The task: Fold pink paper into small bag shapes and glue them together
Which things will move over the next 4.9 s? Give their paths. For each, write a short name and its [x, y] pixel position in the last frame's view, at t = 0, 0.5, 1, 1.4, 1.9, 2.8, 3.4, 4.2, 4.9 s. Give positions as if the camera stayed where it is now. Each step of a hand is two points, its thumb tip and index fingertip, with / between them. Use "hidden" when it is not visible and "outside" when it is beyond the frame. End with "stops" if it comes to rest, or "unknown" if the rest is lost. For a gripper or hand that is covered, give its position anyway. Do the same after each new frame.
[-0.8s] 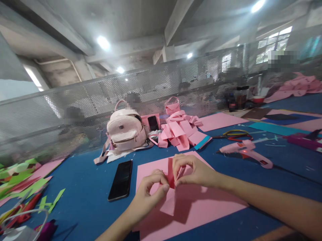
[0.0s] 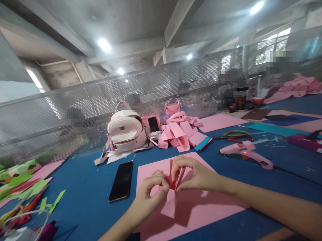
folded pink paper bag piece: [171, 186] [171, 186] [170, 185] [170, 186] [170, 185] [169, 171] [162, 169] [162, 169] [167, 172]
left hand: [170, 183]/[167, 197] [171, 182]/[167, 195] [170, 181]/[168, 195] [171, 181]/[167, 195] [169, 180]/[167, 193] [176, 191]/[164, 190] [165, 183]/[166, 190] [165, 181]/[166, 189] [173, 186]/[171, 197]
right hand: [173, 193]/[175, 183] [172, 192]/[177, 184] [172, 189]/[176, 184] [171, 188]/[175, 183] [171, 184]/[175, 181] [174, 168]/[171, 157] [176, 182]/[174, 182] [175, 181]/[174, 181] [174, 179]/[168, 168]

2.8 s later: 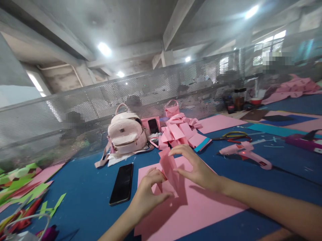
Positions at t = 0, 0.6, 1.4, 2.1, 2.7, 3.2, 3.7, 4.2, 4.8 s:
folded pink paper bag piece: [169, 173] [162, 171] [162, 170] [167, 173] [164, 173] stops
left hand: [176, 192]/[165, 191] [166, 185]/[166, 192] [166, 182]/[166, 190] [173, 187]/[171, 199] [164, 179]/[166, 193] [163, 175]/[165, 191] [163, 175]/[171, 180] [162, 176]/[168, 188] [163, 176]/[168, 189]
right hand: [174, 169]/[170, 158] [177, 184]/[174, 184] [175, 183]/[174, 183] [174, 180]/[168, 170] [174, 182]/[165, 179] [174, 188]/[165, 175] [173, 185]/[166, 175] [173, 187]/[167, 177] [174, 189]/[167, 177]

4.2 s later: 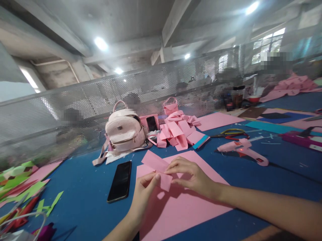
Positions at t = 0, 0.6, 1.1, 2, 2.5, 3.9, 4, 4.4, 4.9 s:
folded pink paper bag piece: [160, 171] [160, 171] [161, 171] [165, 174] [166, 174] [175, 166] [174, 167] [174, 170] [174, 171]
left hand: [161, 173]/[166, 185] [161, 173]/[166, 186] [162, 174]/[166, 189] [165, 179]/[164, 195] [168, 181]/[167, 196] [177, 180]/[170, 156] [174, 179]/[169, 159] [174, 184]/[170, 163] [173, 183]/[170, 163]
right hand: [171, 184]/[165, 175] [172, 186]/[165, 175] [172, 185]/[165, 175] [175, 180]/[171, 183] [173, 180]/[170, 182] [180, 169]/[182, 170] [181, 172]/[183, 172] [182, 176]/[184, 177] [182, 176]/[184, 177]

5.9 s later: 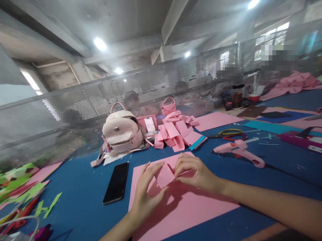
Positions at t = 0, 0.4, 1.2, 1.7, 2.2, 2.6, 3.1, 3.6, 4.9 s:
left hand: [166, 185]/[163, 165] [165, 184]/[163, 165] [155, 173]/[150, 181] [147, 168]/[145, 179] [141, 166]/[145, 177] [150, 166]/[147, 175] [146, 161]/[151, 167] [148, 166]/[137, 179] outside

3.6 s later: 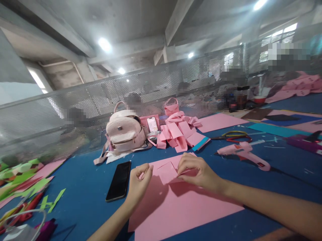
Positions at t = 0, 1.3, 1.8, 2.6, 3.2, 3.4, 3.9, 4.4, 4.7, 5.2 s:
left hand: [152, 165]/[141, 178] outside [171, 183]/[162, 155] [161, 182]/[161, 166] [162, 182]/[160, 166] [162, 183]/[161, 167] [164, 183]/[161, 167] [165, 185]/[162, 169] [164, 184]/[160, 168] [162, 183]/[164, 177]

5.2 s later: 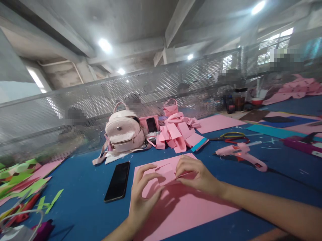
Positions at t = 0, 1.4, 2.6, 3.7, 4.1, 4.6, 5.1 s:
left hand: [161, 183]/[163, 177] [155, 178]/[157, 182] [155, 179]/[155, 183] [158, 179]/[165, 181] [158, 178]/[163, 183] [159, 180]/[163, 186] [159, 183]/[163, 187]

